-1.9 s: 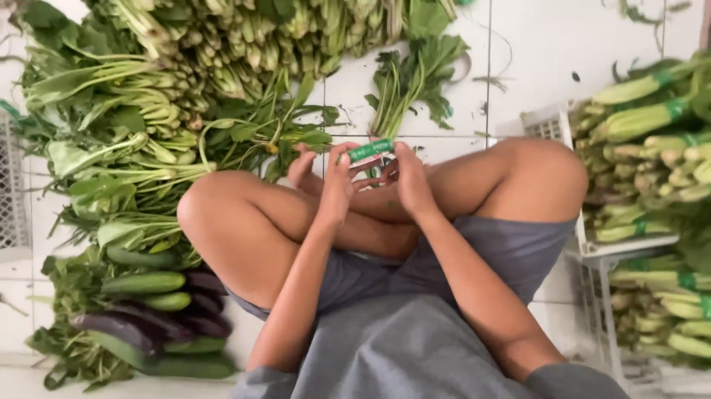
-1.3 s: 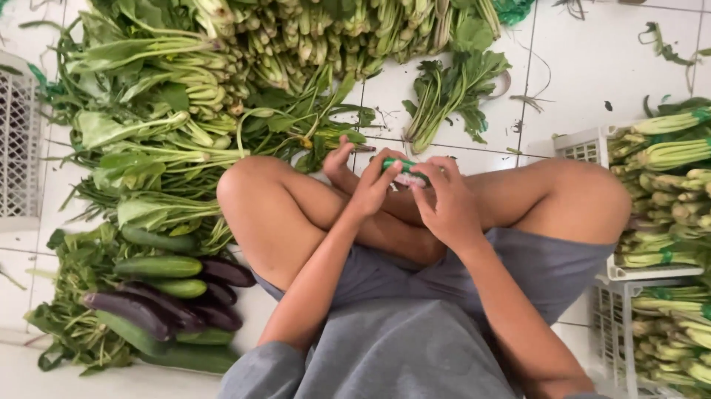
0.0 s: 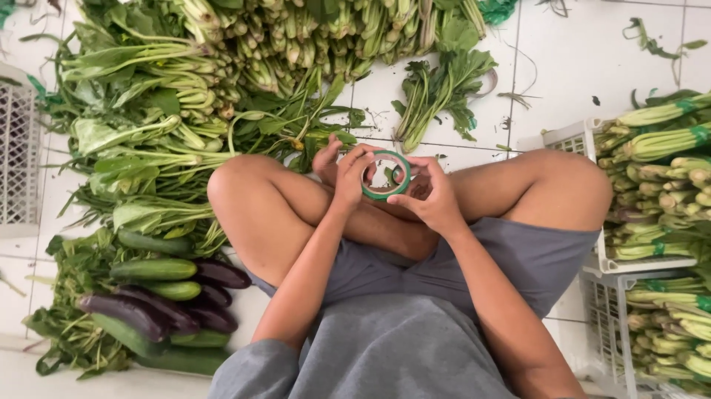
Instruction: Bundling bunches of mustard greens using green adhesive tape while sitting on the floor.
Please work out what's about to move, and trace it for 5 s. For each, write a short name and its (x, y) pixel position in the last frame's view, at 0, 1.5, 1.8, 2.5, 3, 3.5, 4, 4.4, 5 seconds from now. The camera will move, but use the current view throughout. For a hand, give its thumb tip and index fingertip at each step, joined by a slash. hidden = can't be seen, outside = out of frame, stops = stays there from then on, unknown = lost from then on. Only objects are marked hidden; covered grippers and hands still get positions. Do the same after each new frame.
green adhesive tape roll: (384, 175) (378, 181) (376, 182) (385, 169) (402, 175) (402, 176) (400, 186) (395, 180) (397, 169)
left hand: (369, 153)/(381, 153) (362, 153)/(379, 154) (359, 151)/(379, 155) (370, 154)/(379, 151) (403, 185)/(409, 162) (408, 174)/(406, 168) (407, 169)/(406, 168) (398, 159)/(394, 157) (386, 145)/(382, 145)
right hand: (388, 199)/(407, 159) (412, 175)/(402, 172) (406, 176)/(403, 176) (417, 171)/(427, 170) (405, 176)/(418, 173) (403, 185)/(410, 164) (400, 190)/(408, 163) (400, 185)/(407, 158) (397, 185)/(396, 191)

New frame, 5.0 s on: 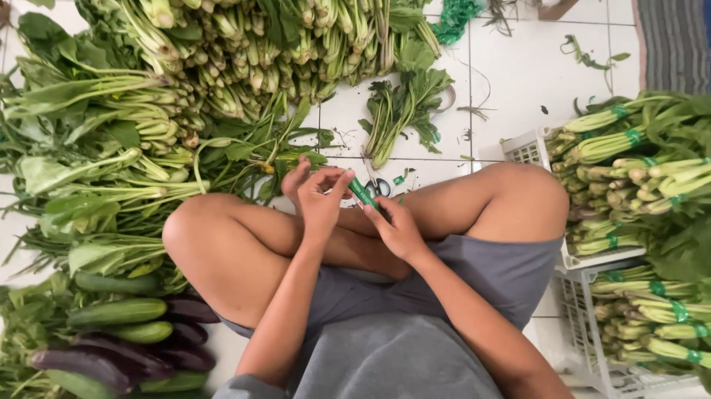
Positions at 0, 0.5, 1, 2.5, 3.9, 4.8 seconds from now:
green adhesive tape roll: (363, 195) (394, 172) (404, 127) (404, 129) (418, 133) (419, 135)
left hand: (350, 173)/(346, 174) (376, 148)/(370, 146) (356, 122)/(360, 120) (364, 129)/(365, 125) (364, 125)/(362, 114) (384, 145)/(368, 119)
right hand: (365, 210)/(364, 216) (394, 176)/(398, 186) (400, 124)/(409, 125) (405, 119)/(413, 128) (413, 130)/(422, 133) (412, 133)/(423, 136)

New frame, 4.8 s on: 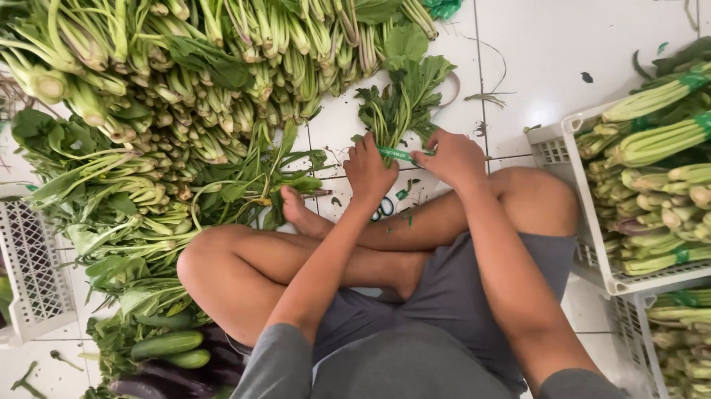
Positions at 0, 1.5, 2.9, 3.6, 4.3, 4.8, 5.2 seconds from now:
green adhesive tape roll: (427, 155) (392, 176) (395, 170) (386, 169) (374, 175) (359, 176) (351, 170)
small bunch of mustard greens: (398, 111) (369, 120) (337, 126) (340, 132) (354, 138) (385, 121) (394, 123)
left hand: (391, 162)/(371, 135) (375, 156)/(370, 161) (342, 158)/(345, 168) (357, 151)/(373, 159) (366, 153)/(379, 179) (365, 170)/(372, 173) (355, 159)/(359, 166)
right hand: (416, 156)/(432, 153) (389, 176)/(373, 163) (380, 172)/(381, 165) (376, 173)/(375, 168) (386, 181)/(390, 179) (414, 168)/(410, 149) (418, 169)/(406, 157)

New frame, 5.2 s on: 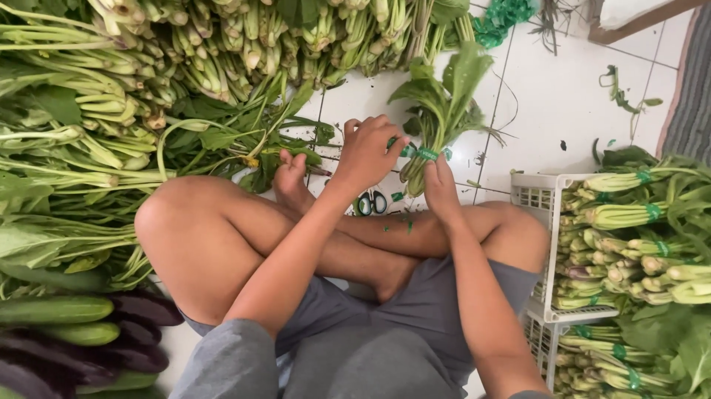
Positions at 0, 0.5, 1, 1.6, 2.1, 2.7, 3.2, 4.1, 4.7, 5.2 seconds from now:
green adhesive tape roll: (391, 146) (402, 152) (438, 157) (423, 149) (441, 145) (426, 140) stops
small bunch of mustard greens: (438, 116) (422, 118) (416, 119) (403, 115) (395, 108) (400, 94) (396, 94) (399, 85) (398, 90) (401, 91)
scissors with black and blue handles: (368, 201) (368, 201) (368, 201) (368, 201) (368, 201) (368, 201) (367, 197) (412, 192) (409, 192) (401, 189)
left hand: (403, 137)/(399, 145) (417, 145)/(418, 146) (375, 114)/(387, 114) (397, 141)/(405, 144) (381, 132)/(388, 129) (407, 143)/(397, 118) (395, 128)/(388, 108) (386, 124)/(383, 102) (383, 129)/(383, 107) (393, 130)/(384, 103)
right hand: (432, 167)/(420, 152) (416, 170)/(409, 164) (424, 153)/(420, 159) (435, 143)/(427, 151) (456, 142)/(448, 148) (427, 153)/(426, 144) (377, 198)/(383, 182) (415, 189)/(403, 194) (407, 188)/(397, 190) (398, 186)/(389, 184)

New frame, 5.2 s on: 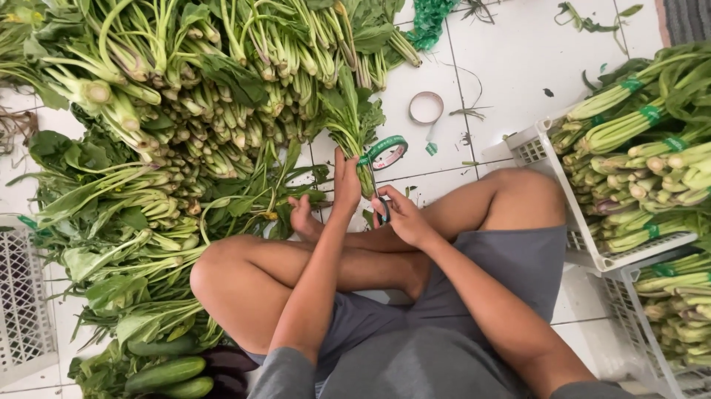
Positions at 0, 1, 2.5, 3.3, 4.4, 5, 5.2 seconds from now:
green adhesive tape roll: (387, 152) (415, 187) stops
small bunch of mustard greens: (351, 124) (343, 131) (487, 175) outside outside hidden hidden
scissors with black and blue handles: (379, 201) (386, 192) (425, 229) stops
left hand: (355, 156)/(345, 139) (358, 165)/(348, 153) (445, 211)/(437, 201) (628, 302)/(657, 277) (649, 232)/(679, 217) (644, 247)/(665, 226) (548, 240)/(560, 222)
right hand: (372, 199)/(366, 200) (385, 207)/(395, 193) (476, 153)/(478, 163) (665, 299)/(693, 303) (701, 219)/outside (694, 261)/(696, 261) (649, 285)/(654, 277)

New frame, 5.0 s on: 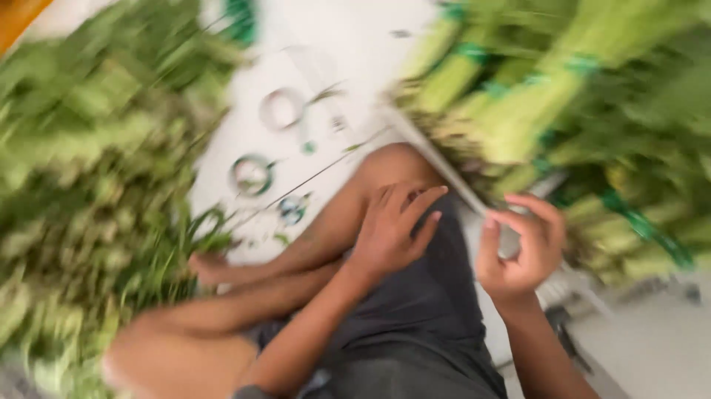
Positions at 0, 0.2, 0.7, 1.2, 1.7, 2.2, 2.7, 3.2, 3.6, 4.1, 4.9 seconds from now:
broad-leafed mustard green stalks: hidden hidden (125, 359) (125, 359) (128, 353) (146, 380) (174, 367) outside (194, 393) (196, 392) (121, 326)
left hand: (441, 213)/(446, 186) (337, 253)/(337, 232) outside outside outside outside outside outside outside outside outside
right hand: (487, 214)/(488, 214) (439, 268)/(436, 261) outside outside outside outside outside outside (182, 398)/(174, 387) outside outside/(72, 398)

